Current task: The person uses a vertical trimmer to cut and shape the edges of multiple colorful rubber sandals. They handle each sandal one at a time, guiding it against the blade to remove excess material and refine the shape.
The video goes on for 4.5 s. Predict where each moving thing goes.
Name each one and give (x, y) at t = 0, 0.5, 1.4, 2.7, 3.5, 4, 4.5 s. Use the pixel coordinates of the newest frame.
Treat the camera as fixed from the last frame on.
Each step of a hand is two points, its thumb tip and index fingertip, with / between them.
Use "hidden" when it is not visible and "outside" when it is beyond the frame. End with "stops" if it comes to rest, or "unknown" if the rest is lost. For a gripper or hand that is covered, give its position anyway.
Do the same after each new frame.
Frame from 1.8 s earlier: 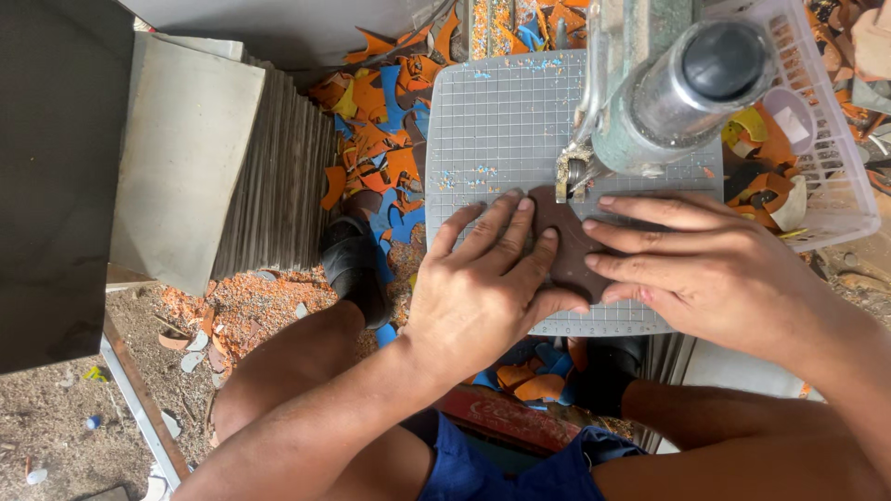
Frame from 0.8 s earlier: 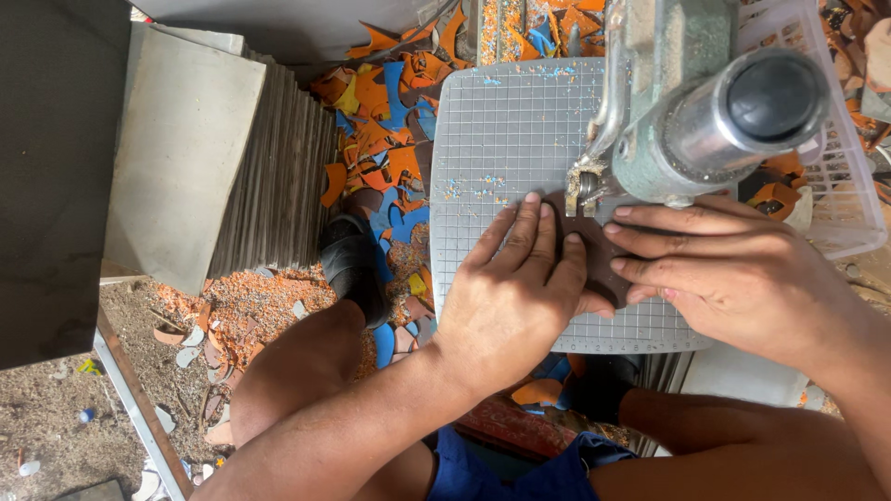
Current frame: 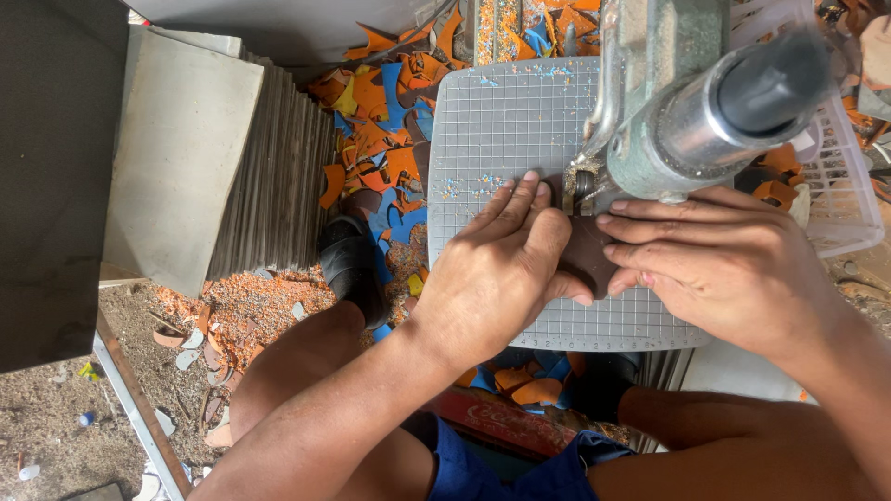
brown rubber sandal piece: (583, 244) (578, 241) (556, 227) (551, 204) (554, 187) (555, 178) (560, 166)
left hand: (590, 300)/(549, 221) (565, 290)/(547, 203) (536, 266)/(547, 166) (560, 261)/(523, 211) (557, 245)/(530, 190) (556, 233)/(535, 178) (553, 222)/(540, 163)
right hand: (641, 272)/(615, 266) (620, 264)/(613, 250) (570, 261)/(601, 243) (590, 264)/(623, 179) (584, 257)/(610, 189) (586, 259)/(609, 198) (589, 252)/(611, 192)

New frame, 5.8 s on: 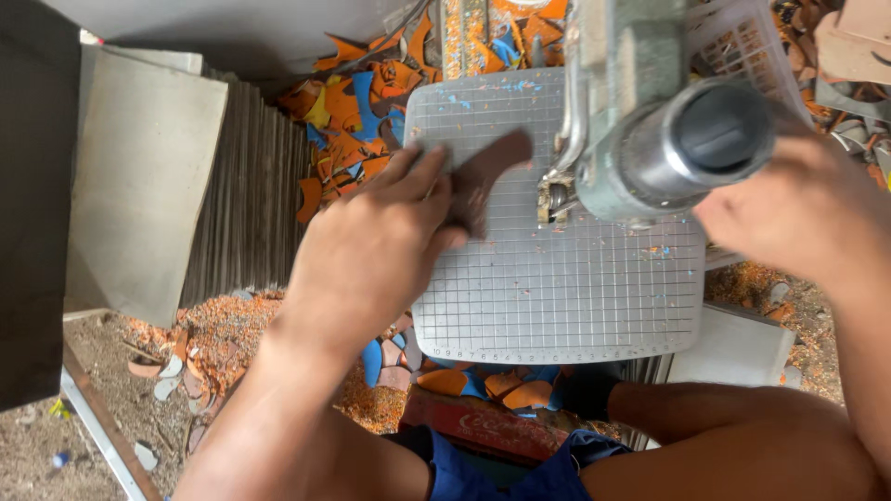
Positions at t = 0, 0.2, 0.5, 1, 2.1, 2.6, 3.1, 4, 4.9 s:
brown rubber sandal piece: (480, 178) (474, 215) (463, 222) (479, 288) (601, 327) (607, 315) (593, 327) (595, 340) hidden
black rubber sandal piece: hidden hidden (728, 172) (812, 185) (602, 360) (637, 291) (604, 352) (604, 362) hidden
left hand: (461, 239)/(445, 187) (463, 281)/(432, 218) (479, 268)/(429, 208) (470, 329)/(450, 316) (581, 405)/(586, 312) (583, 385)/(592, 323) (580, 332)/(585, 280) (584, 373)/(600, 320) (301, 247)/(247, 205)
right hand: (691, 178)/(677, 145) (792, 95)/(815, 51) (702, 180)/(731, 183) (743, 212)/(757, 198) (621, 350)/(630, 259) (632, 319)/(630, 260) (587, 414)/(588, 312) (649, 340)/(639, 290) (520, 302)/(539, 281)

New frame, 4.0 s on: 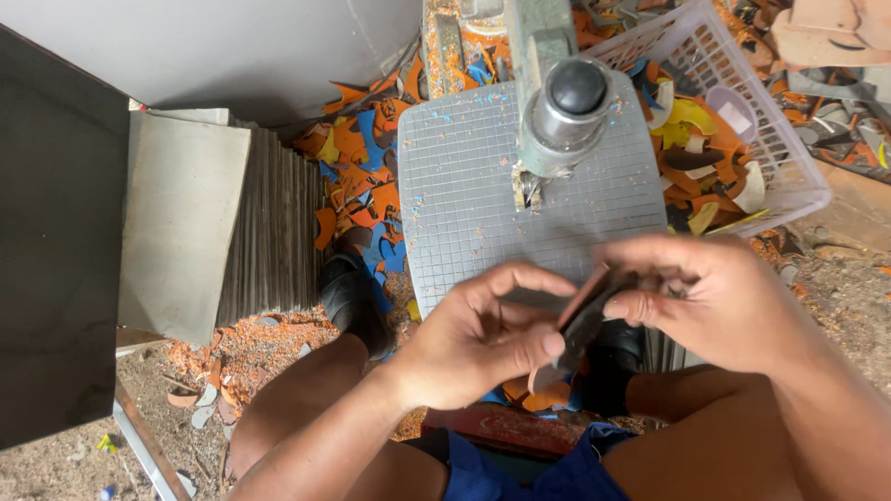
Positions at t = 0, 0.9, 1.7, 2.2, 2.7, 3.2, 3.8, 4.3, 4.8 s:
orange rubber sandal piece: hidden hidden (570, 420) (519, 283) (526, 337) (520, 275) (521, 262) (527, 256) (528, 254)
left hand: (559, 333)/(573, 287) (309, 262)/(259, 228) (362, 251)/(352, 231) (501, 346)/(485, 280) (456, 322)/(456, 288) (514, 327)/(484, 270) (518, 298)/(485, 245) (526, 291)/(489, 243) (526, 288)/(493, 239)
right hand: (630, 309)/(615, 262) (525, 301)/(543, 280) (657, 394)/(595, 394) (583, 335)/(563, 284) (567, 328)/(544, 316) (583, 301)/(575, 272) (575, 320)/(549, 275) (587, 301)/(567, 267) (588, 298)/(570, 264)

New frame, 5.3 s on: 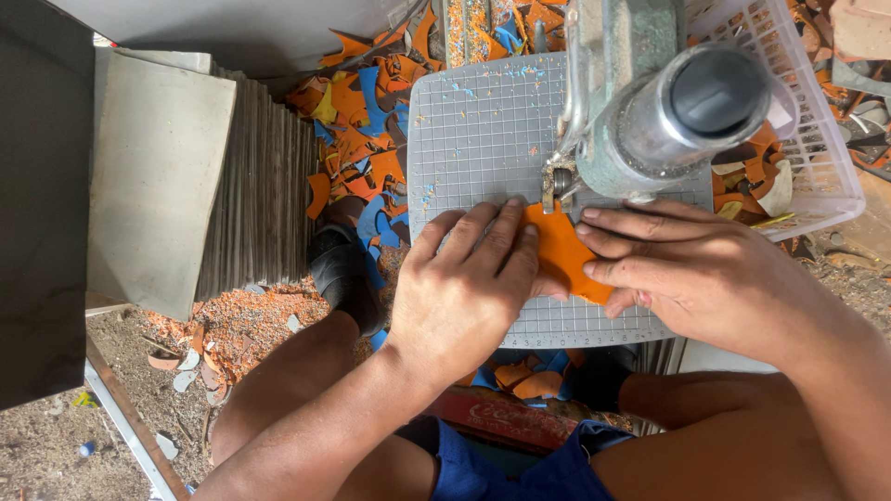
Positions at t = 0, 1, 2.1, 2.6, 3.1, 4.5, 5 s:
orange rubber sandal piece: (562, 252) (563, 242) (555, 229) (552, 223) (543, 208) (540, 168) (539, 158)
left hand: (551, 282)/(522, 229) (554, 273)/(523, 214) (528, 243)/(517, 188) (526, 235)/(519, 176) (520, 222)/(522, 162) (560, 241)/(521, 191) (549, 229)/(522, 180)
right hand: (618, 293)/(612, 271) (620, 282)/(603, 259) (582, 278)/(615, 215) (573, 273)/(606, 202) (560, 268)/(599, 194) (605, 234)/(592, 195) (597, 233)/(594, 188)

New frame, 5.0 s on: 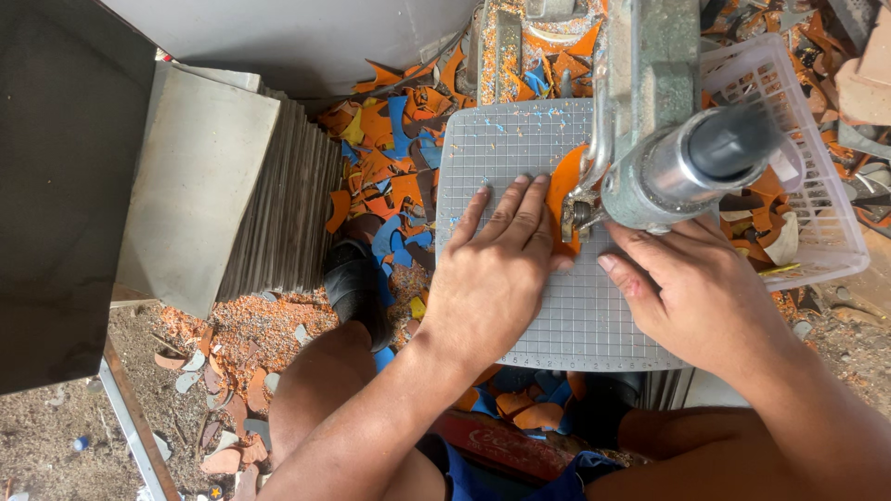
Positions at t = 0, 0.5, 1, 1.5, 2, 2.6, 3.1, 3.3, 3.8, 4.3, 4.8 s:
orange rubber sandal piece: (560, 192) (564, 186) (568, 179) (571, 169) (568, 128) (398, 140) hidden hidden hidden hidden hidden
narrow orange rubber strip: hidden hidden hidden hidden hidden (707, 233) (700, 250) (732, 284) hidden hidden hidden
blue rubber sandal piece: (448, 367) (448, 367) (448, 367) (448, 367) (448, 367) (448, 367) (448, 367) (448, 367) (491, 414) (549, 479) (552, 295)
left hand: (565, 258)/(543, 210) (557, 253)/(545, 208) (555, 247)/(555, 186) (557, 207)/(565, 160) (542, 178)/(572, 146) (358, 167)/(366, 112) (329, 246)/(310, 199) (369, 278)/(358, 258) (460, 357)/(475, 340) outside/(544, 463) (533, 373)/(480, 311)
right hand: (609, 266)/(609, 223) (607, 267)/(615, 223) (608, 266)/(617, 222) (612, 262)/(623, 227) (621, 221)/(616, 204) (740, 237)/(734, 216) (734, 262)/(726, 242) (756, 281)/(745, 262) (795, 247)/(804, 209) (788, 274)/(804, 227) (693, 347)/(696, 294)

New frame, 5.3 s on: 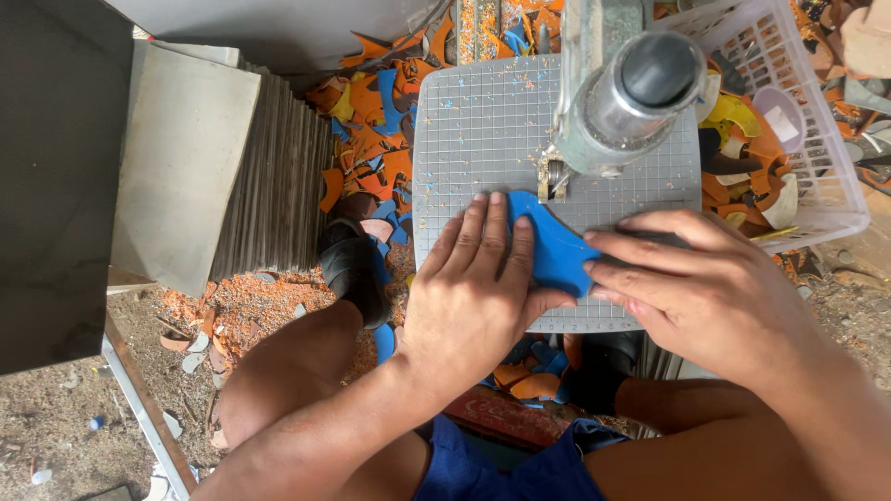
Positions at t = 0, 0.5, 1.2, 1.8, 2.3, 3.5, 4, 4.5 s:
blue rubber sandal piece: (551, 248) (567, 252) (570, 259) (568, 285) (594, 260) (563, 250) (559, 246) (560, 242)
left hand: (567, 300)/(517, 219) (585, 307)/(533, 228) (587, 326)/(535, 245) (513, 322)/(556, 283) (533, 301)/(524, 255) (539, 309)/(519, 270) (538, 307)/(514, 267) (538, 299)/(520, 256)
right hand: (617, 297)/(596, 275) (639, 300)/(617, 280) (618, 317)/(614, 288) (601, 322)/(590, 291) (607, 306)/(627, 277) (592, 282)/(570, 251) (588, 277)/(565, 248) (592, 269)/(567, 242)

